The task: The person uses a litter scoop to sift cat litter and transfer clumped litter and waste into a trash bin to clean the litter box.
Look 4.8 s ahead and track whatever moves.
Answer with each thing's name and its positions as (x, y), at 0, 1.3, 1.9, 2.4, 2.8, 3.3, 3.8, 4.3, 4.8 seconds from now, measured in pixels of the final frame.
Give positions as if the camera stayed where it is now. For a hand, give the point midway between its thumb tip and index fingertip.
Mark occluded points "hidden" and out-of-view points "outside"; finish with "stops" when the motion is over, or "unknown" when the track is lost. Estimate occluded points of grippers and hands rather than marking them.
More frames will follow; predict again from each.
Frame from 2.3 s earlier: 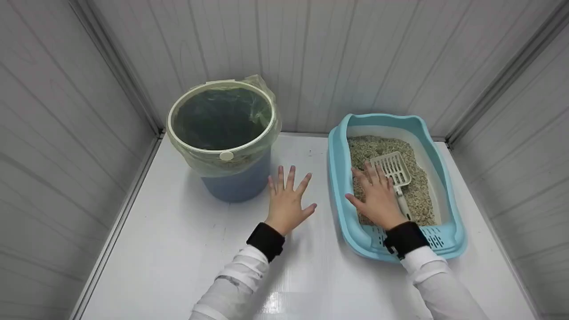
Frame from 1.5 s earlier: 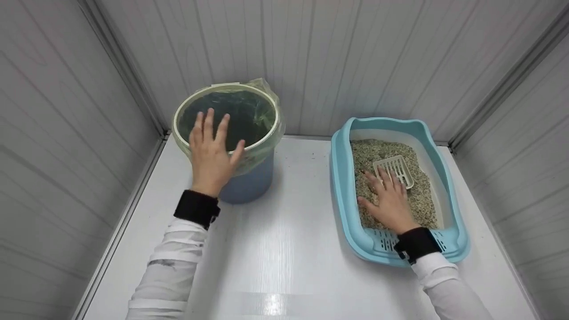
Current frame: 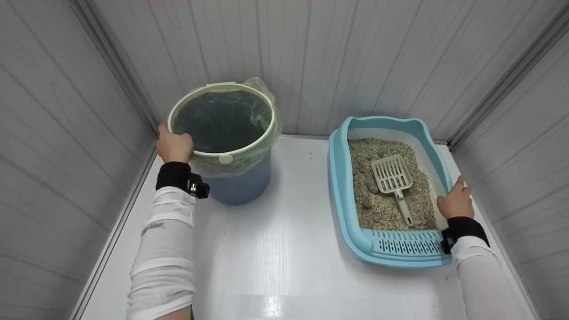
blue trash bin with yellow-green liner: hidden (227, 144) (237, 153) (251, 165) (259, 172) (267, 179) (272, 186) stops

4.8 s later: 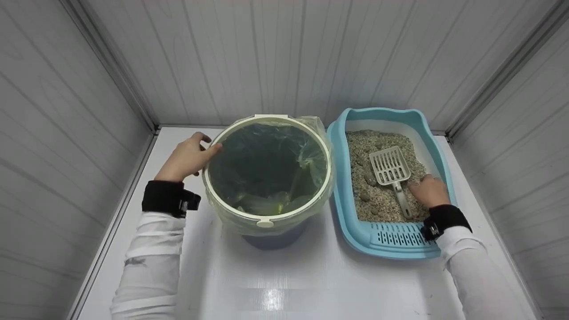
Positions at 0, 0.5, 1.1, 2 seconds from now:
right hand: (414, 179) (400, 189) (396, 197) (396, 195)

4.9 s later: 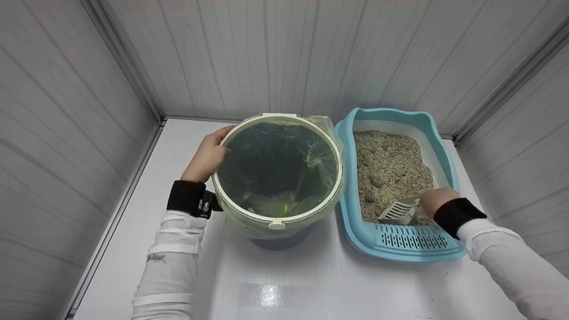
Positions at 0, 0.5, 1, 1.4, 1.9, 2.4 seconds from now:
white slotted litter scoop: hidden (394, 206) (378, 194) (374, 190) (375, 188) (385, 174)

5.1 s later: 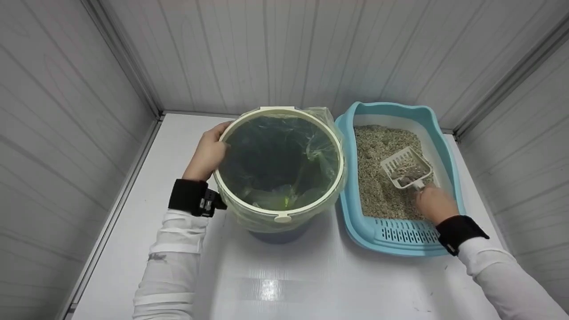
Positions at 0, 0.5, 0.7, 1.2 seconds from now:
right hand: (420, 193) (413, 190) (408, 190) (413, 196)

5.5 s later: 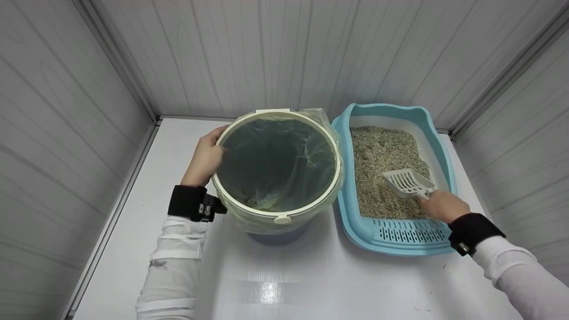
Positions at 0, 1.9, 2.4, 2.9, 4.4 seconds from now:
white slotted litter scoop: (411, 184) (394, 176) (399, 165) (405, 154) hidden
right hand: (420, 203) (396, 192) unknown

